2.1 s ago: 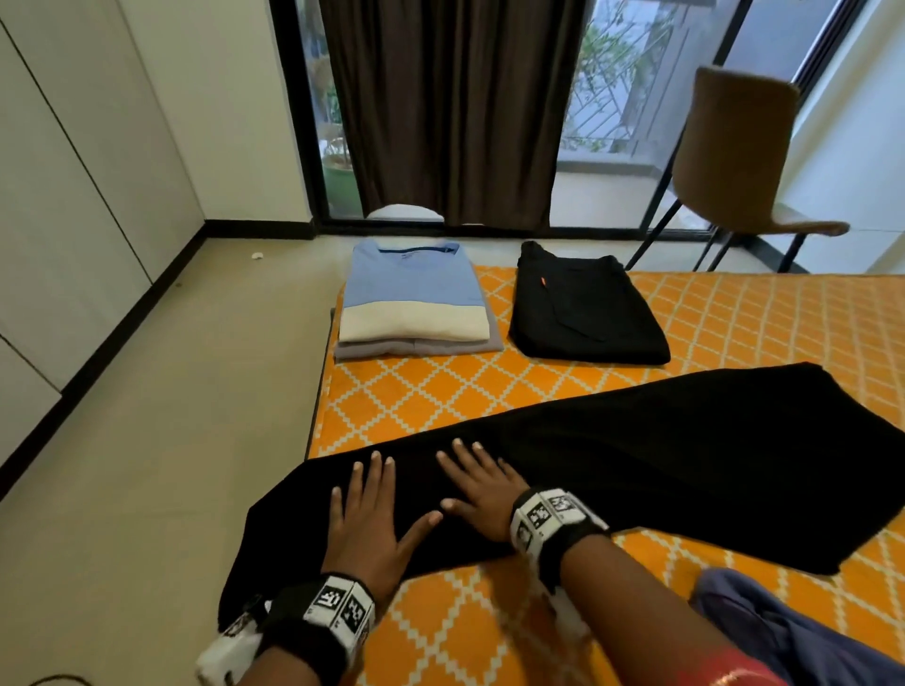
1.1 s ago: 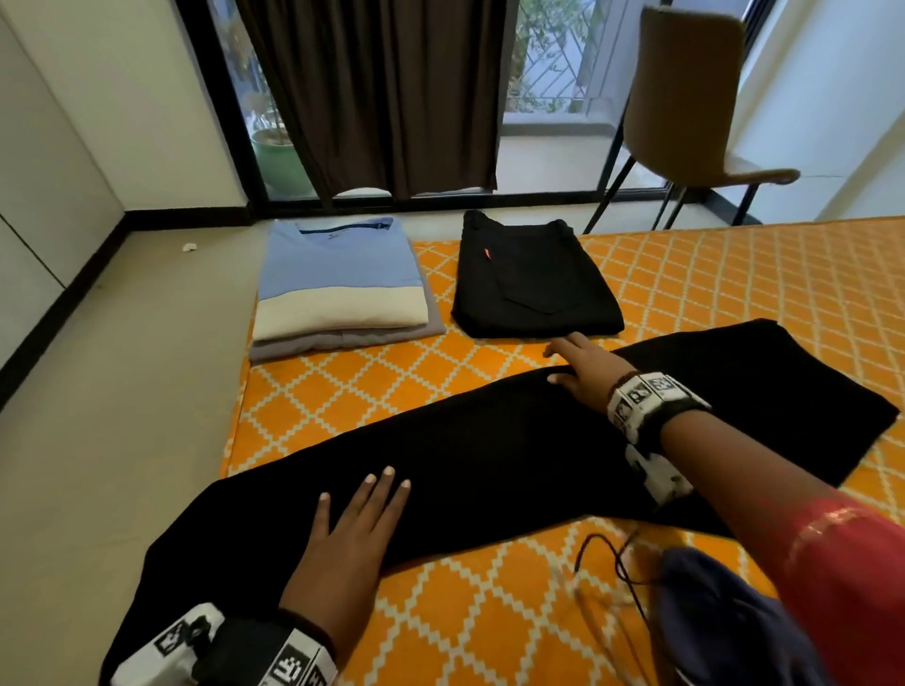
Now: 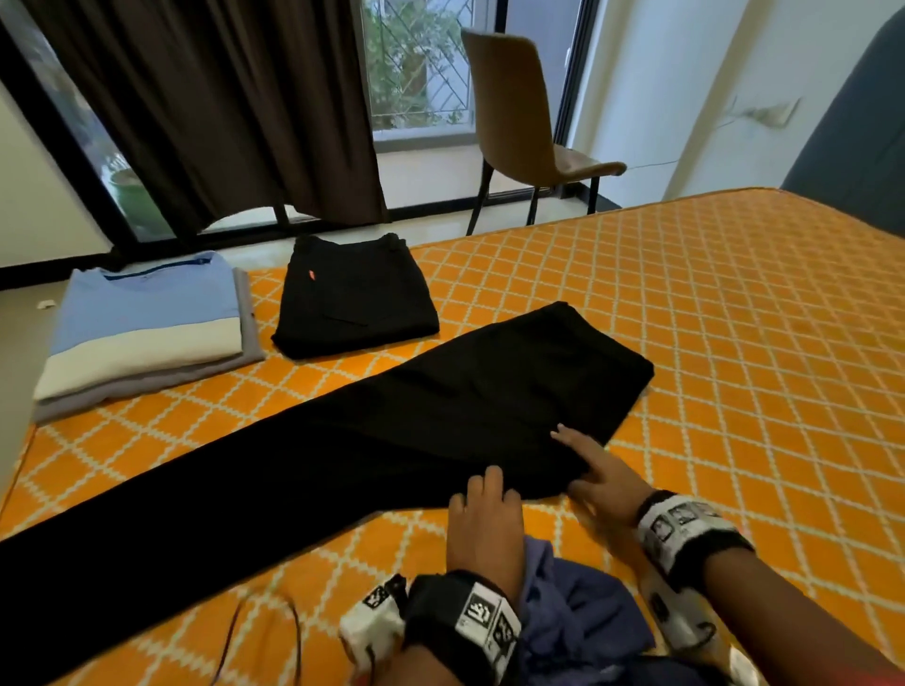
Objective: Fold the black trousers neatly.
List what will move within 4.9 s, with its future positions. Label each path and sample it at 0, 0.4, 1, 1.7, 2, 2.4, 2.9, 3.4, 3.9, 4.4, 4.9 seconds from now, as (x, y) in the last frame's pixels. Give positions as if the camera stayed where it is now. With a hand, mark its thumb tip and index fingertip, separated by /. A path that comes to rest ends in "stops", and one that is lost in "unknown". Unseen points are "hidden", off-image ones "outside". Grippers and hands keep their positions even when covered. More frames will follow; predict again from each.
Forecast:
black trousers: (346, 450) (348, 454) (361, 458) (364, 458) (360, 457) (354, 461) (338, 457) (336, 463) (294, 474) (248, 498) (236, 506)
left hand: (504, 571)/(505, 540) (530, 531)/(534, 501) (552, 553)/(574, 489) (584, 525)/(560, 449) (556, 505)/(559, 464) (504, 537)/(496, 491) (360, 499)/(380, 435) outside outside outside outside
right hand: (577, 472)/(560, 431) (607, 388)/(623, 359) (618, 384)/(616, 356) (548, 443)/(531, 405) (548, 440)/(531, 407) (549, 442)/(528, 414) (464, 462)/(461, 420) (449, 454)/(454, 411) outside/(17, 547) outside/(78, 558) outside

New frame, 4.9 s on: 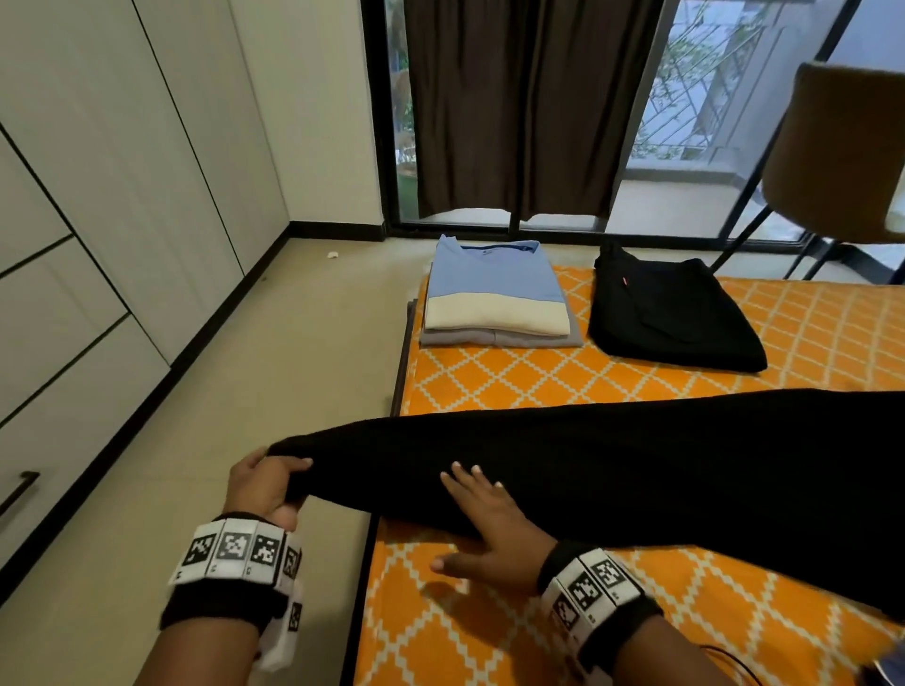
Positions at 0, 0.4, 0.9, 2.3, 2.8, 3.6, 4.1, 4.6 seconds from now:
black trousers: (643, 474) (694, 472) (693, 467) (674, 470) (683, 479) (672, 492) (640, 516) (630, 502)
left hand: (309, 465)/(292, 440) (455, 398)/(456, 383) (483, 484)/(464, 450) (431, 509)/(428, 441) (448, 520)/(459, 489) (391, 503)/(404, 504) (417, 489)/(403, 502) (438, 518)/(412, 457)
right hand: (429, 559)/(440, 466) (459, 437)/(460, 429) (549, 386)/(505, 378) (580, 455)/(572, 399) (648, 460)/(633, 426) (496, 528)/(489, 458) (457, 582)/(458, 496) (466, 545)/(485, 466)

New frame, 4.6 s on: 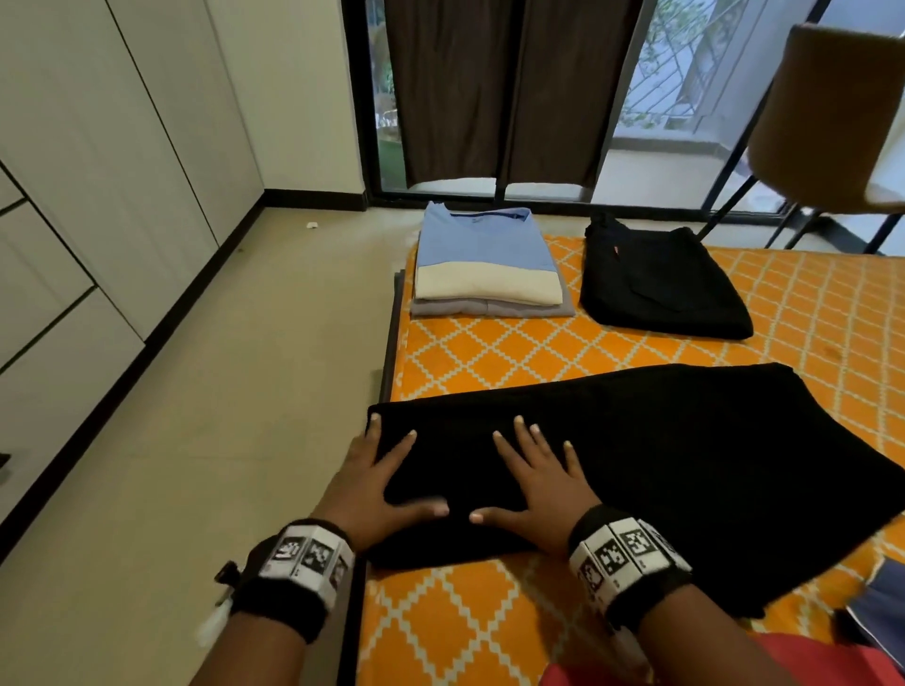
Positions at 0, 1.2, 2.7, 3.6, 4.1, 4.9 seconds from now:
black trousers: (629, 467) (614, 472) (632, 466) (641, 470) (636, 466) (668, 470)
left hand: (439, 487)/(409, 428) (385, 467)/(388, 414) (406, 538)/(394, 498) (425, 471)/(405, 417) (416, 493)/(378, 456) (488, 559)/(449, 476)
right hand: (469, 513)/(483, 435) (393, 560)/(372, 553) (605, 468)/(625, 434) (480, 508)/(471, 443) (534, 452)/(539, 402) (464, 455)/(455, 460)

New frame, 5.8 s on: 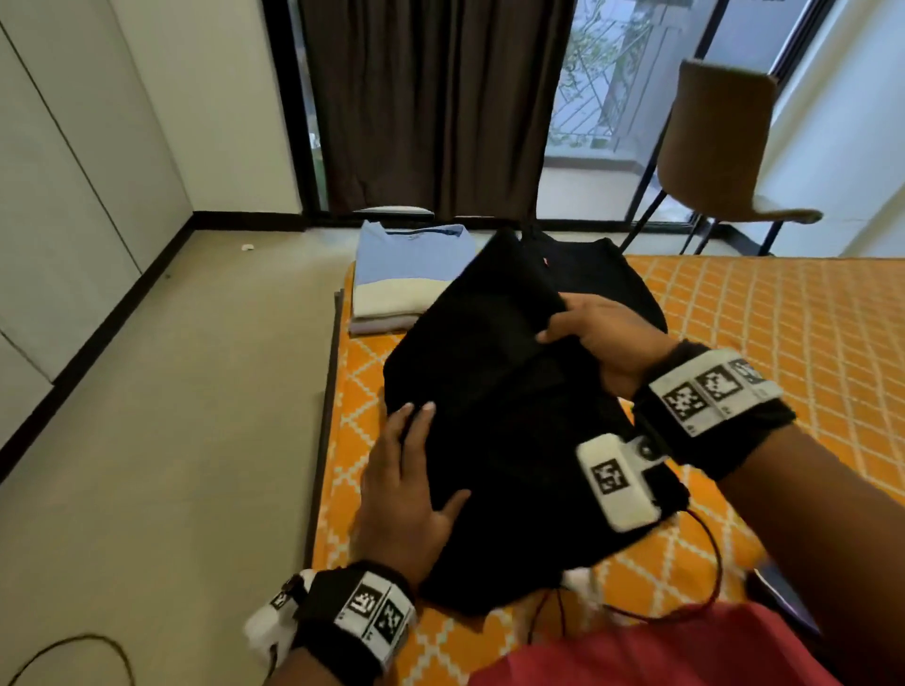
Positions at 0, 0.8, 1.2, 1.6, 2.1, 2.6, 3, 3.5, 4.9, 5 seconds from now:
black trousers: (516, 431) (531, 470) (476, 474) (463, 471) (427, 491) stops
left hand: (470, 490)/(434, 405) (460, 512)/(474, 444) (333, 470)/(329, 416) (342, 467)/(310, 404) (396, 488)/(378, 481) (384, 515)/(383, 512) (404, 475)/(393, 472) (382, 492)/(375, 473) (368, 396)/(347, 360) (346, 395)/(324, 370)
right hand: (551, 346)/(524, 326) (619, 423)/(618, 384) (561, 462)/(577, 429) (548, 419)/(548, 415) (516, 488)/(529, 482) (520, 467)/(530, 470) (501, 428)/(510, 445) (503, 431)/(510, 408) (387, 529)/(407, 441) (389, 526)/(407, 437)

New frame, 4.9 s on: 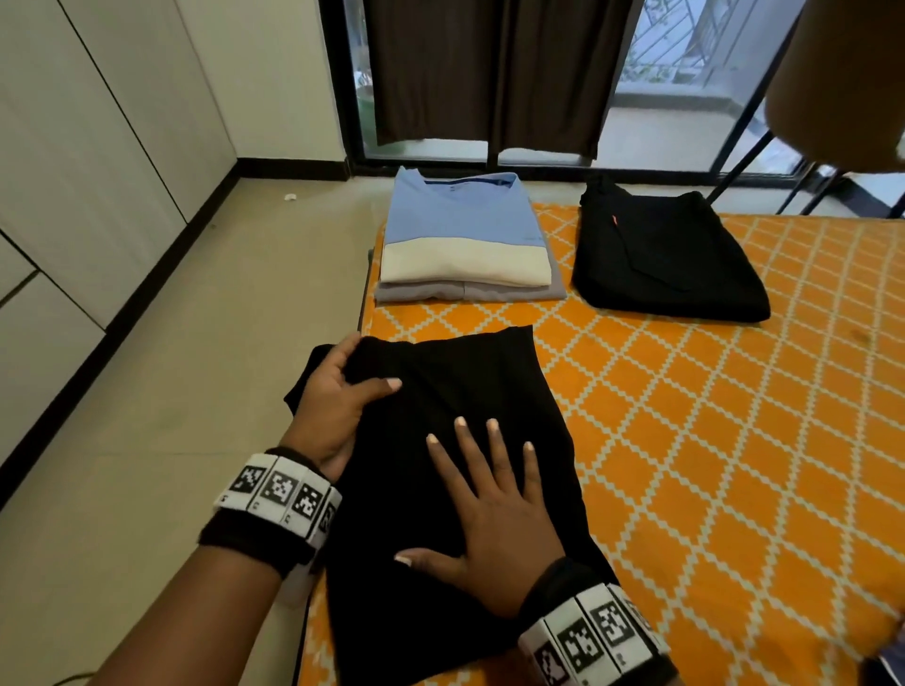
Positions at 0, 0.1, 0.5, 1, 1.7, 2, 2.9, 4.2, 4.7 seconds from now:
black trousers: (445, 502) (449, 501) (449, 499) (458, 492) (460, 489) (458, 517) outside (464, 523) (472, 532)
left hand: (388, 382)/(367, 336) (365, 376)/(342, 345) (456, 415)/(442, 353) (447, 429)/(398, 350) (366, 373)/(326, 367) (407, 473)/(297, 410) outside (476, 554)/(426, 468) (383, 599)/(327, 611)
right hand: (397, 552)/(430, 440) (399, 550)/(430, 437) (425, 548)/(433, 439) (469, 413)/(455, 349) (521, 372)/(523, 383) (527, 490)/(526, 452) outside/(721, 566) (525, 505)/(608, 462) (578, 563)/(603, 533)

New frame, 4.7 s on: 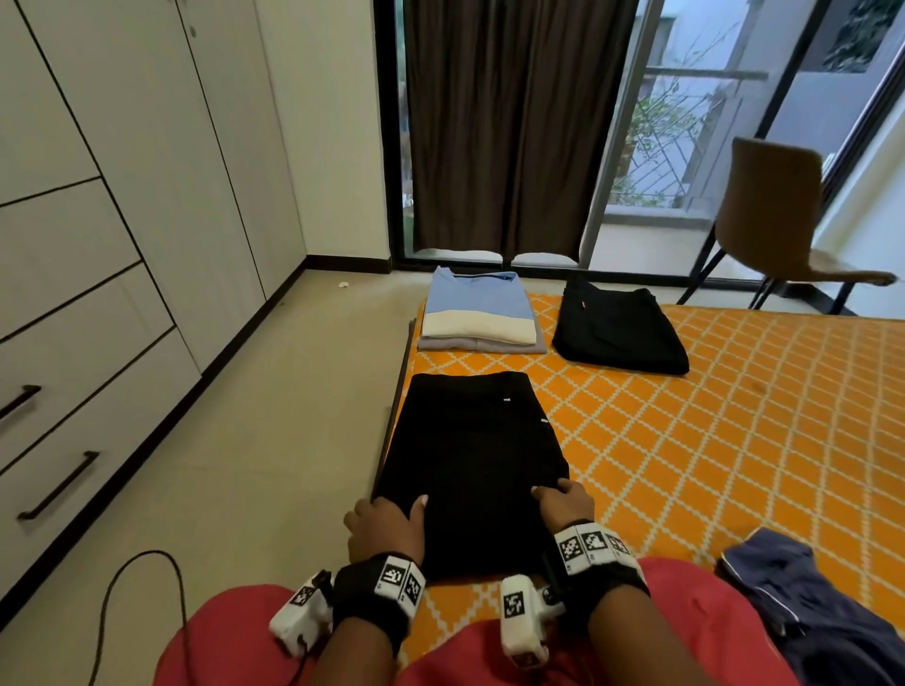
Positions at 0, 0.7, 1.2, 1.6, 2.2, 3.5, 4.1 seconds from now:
left hand: (421, 493)/(386, 509) (419, 467)/(420, 470) (435, 472)/(428, 472) (421, 472)/(413, 480) (417, 475)/(420, 482) (440, 482)/(441, 445) (438, 457)/(446, 450)
right hand: (537, 493)/(557, 486) (533, 492)/(544, 488) (533, 492)/(543, 487) (529, 491)/(541, 489) (507, 488)/(523, 467) (400, 520)/(454, 444) (407, 521)/(437, 443)

